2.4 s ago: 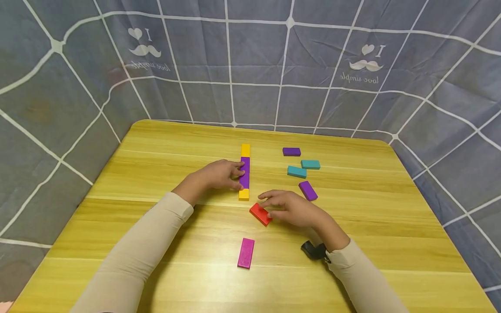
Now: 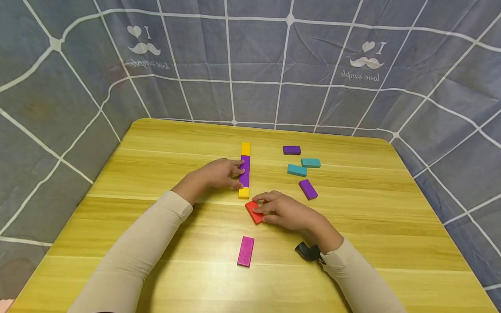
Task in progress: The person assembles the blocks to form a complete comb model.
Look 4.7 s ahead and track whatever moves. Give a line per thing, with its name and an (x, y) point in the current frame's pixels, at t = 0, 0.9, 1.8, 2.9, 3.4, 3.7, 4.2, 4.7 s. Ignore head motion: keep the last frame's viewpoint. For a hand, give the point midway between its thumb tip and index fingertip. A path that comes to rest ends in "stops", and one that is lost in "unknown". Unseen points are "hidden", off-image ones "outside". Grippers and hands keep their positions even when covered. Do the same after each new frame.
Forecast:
red block: (255, 212) (248, 210) (246, 209) stops
right hand: (255, 216) (247, 215) (243, 214) stops

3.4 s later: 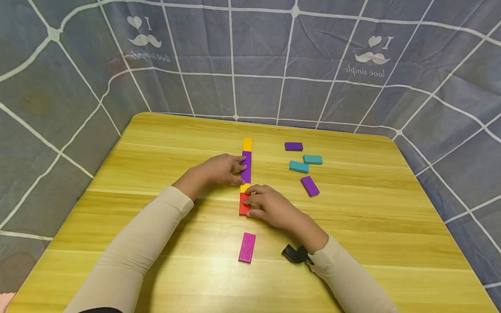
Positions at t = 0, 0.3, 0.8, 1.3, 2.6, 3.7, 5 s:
right hand: (242, 210) (242, 210) (241, 210) (241, 209) (240, 210) (244, 212) (247, 252)

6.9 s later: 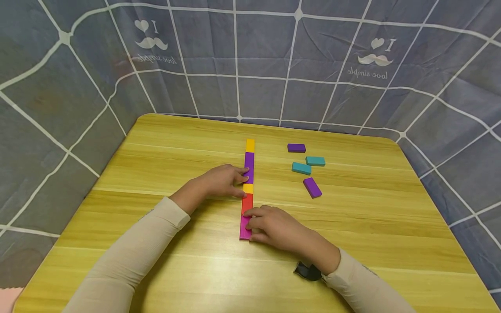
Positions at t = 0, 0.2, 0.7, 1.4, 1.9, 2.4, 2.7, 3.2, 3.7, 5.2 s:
left hand: (245, 188) (245, 188) (245, 188) (245, 188) (245, 189) (248, 174) (252, 167) (252, 168) unknown
right hand: (244, 236) (245, 236) (246, 236) (246, 235) (246, 236) (246, 236) (247, 236) (246, 236) (243, 230) (274, 178)

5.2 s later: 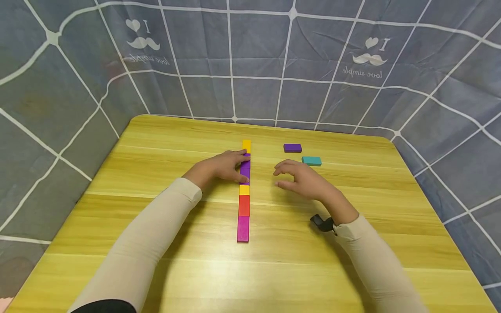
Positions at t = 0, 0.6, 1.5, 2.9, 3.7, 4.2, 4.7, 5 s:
dark purple block: (292, 148) (292, 148) (291, 148) (286, 148) (285, 149) (284, 148) (281, 149) (277, 149)
right hand: (272, 181) (292, 151) (291, 148) (282, 149) (280, 150) (281, 150) (277, 150) (273, 150)

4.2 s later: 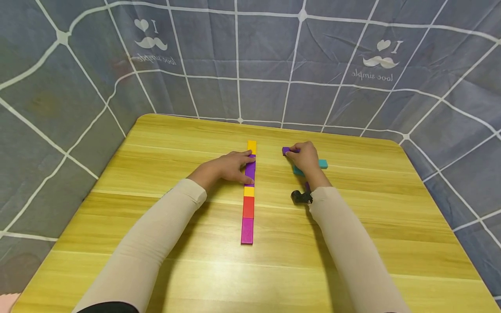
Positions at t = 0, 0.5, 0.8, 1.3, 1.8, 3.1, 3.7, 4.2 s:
dark purple block: (290, 151) (286, 152) (283, 152) (277, 150) (274, 148) (264, 147) stops
right hand: (286, 152) (283, 153) (279, 152) (273, 150) (269, 149) (260, 147) stops

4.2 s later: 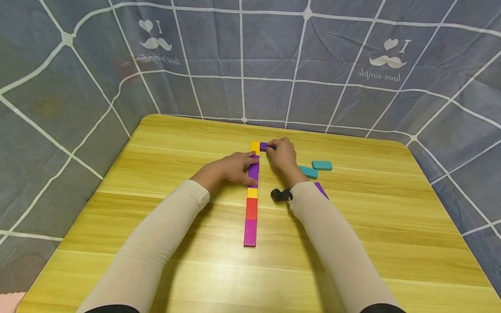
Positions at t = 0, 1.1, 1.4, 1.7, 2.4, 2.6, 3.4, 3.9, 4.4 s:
right hand: (265, 146) (268, 143) (272, 144) (280, 142) (318, 150) (324, 154) (322, 164) (321, 165) (320, 167)

